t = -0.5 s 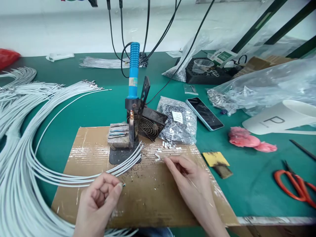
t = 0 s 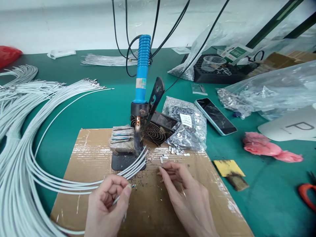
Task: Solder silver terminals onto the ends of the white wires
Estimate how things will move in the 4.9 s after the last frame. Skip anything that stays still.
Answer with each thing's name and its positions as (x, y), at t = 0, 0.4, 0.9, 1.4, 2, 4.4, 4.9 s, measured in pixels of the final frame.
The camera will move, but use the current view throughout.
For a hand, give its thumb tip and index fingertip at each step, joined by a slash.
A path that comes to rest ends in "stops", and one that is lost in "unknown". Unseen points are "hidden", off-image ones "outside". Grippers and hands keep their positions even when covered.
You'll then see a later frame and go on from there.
white cable: (118, 199) (119, 198) (118, 199) (118, 199) (119, 198) (120, 177) (121, 174)
thin solder wire: (184, 194) (165, 198) (164, 198) (166, 200) (174, 200) hidden hidden
small silver terminal: (159, 169) (138, 190) (138, 192) (139, 192) (142, 186) (137, 164) (138, 163)
left hand: (137, 184)/(129, 191) (141, 182)/(131, 194) (141, 184)/(130, 194) (142, 184)/(131, 195) (142, 186)/(131, 194) (134, 169)/(131, 174) (134, 164)/(134, 171)
right hand: (161, 169)/(161, 170) (139, 187)/(136, 190) (138, 189)/(135, 190) (138, 190)/(135, 192) (143, 182)/(142, 188) unknown

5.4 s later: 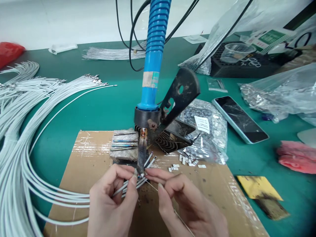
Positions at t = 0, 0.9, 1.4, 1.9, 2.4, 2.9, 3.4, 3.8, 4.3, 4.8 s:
left hand: (138, 177)/(136, 186) (139, 176)/(136, 181) (130, 172)/(133, 180) (134, 174)/(134, 181) (131, 175)/(133, 183) (134, 176)/(134, 183) (137, 178)/(135, 183) (137, 178)/(134, 185) (132, 175)/(134, 184) (140, 180)/(137, 184)

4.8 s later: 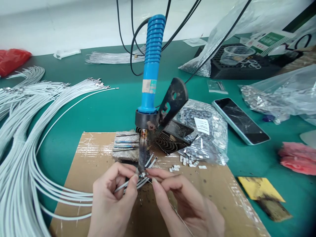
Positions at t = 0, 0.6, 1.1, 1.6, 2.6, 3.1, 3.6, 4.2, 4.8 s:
white cable: (121, 188) (121, 188) (121, 188) (120, 188) (126, 197) (128, 201) (132, 190) hidden hidden
white cable: hidden hidden hidden hidden outside outside outside (128, 231) outside
thin solder wire: (174, 209) (172, 209) (172, 210) (172, 211) (267, 228) outside outside outside outside
small silver terminal: (143, 175) (142, 176) (143, 176) (142, 176) (148, 178) (150, 179) hidden hidden hidden
small silver terminal: hidden hidden hidden hidden hidden hidden (185, 184) (156, 223) (151, 235)
left hand: (141, 179)/(138, 183) (139, 179)/(136, 185) (137, 178)/(136, 184) (133, 177)/(135, 185) unknown
right hand: (155, 182)/(157, 198) (152, 182)/(155, 195) (152, 183)/(154, 194) (152, 183)/(154, 195) (276, 190)/(218, 181) (227, 184)/(200, 179) (188, 184)/(189, 192) (151, 212)/(150, 216) (148, 225)/(144, 230)

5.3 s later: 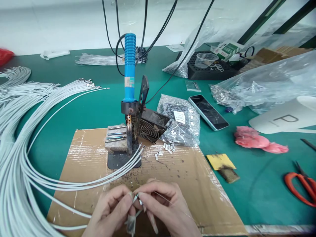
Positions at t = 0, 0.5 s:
white cable: (121, 209) (116, 203)
left hand: (137, 193)/(135, 212) (139, 191)/(131, 202)

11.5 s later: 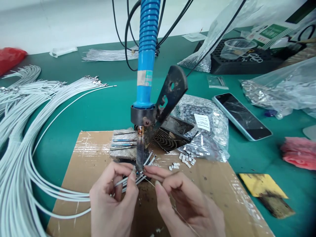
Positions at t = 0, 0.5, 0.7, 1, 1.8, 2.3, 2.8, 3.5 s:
thin solder wire: (170, 206) (172, 207) (172, 207) (172, 208) (173, 209) (174, 210) stops

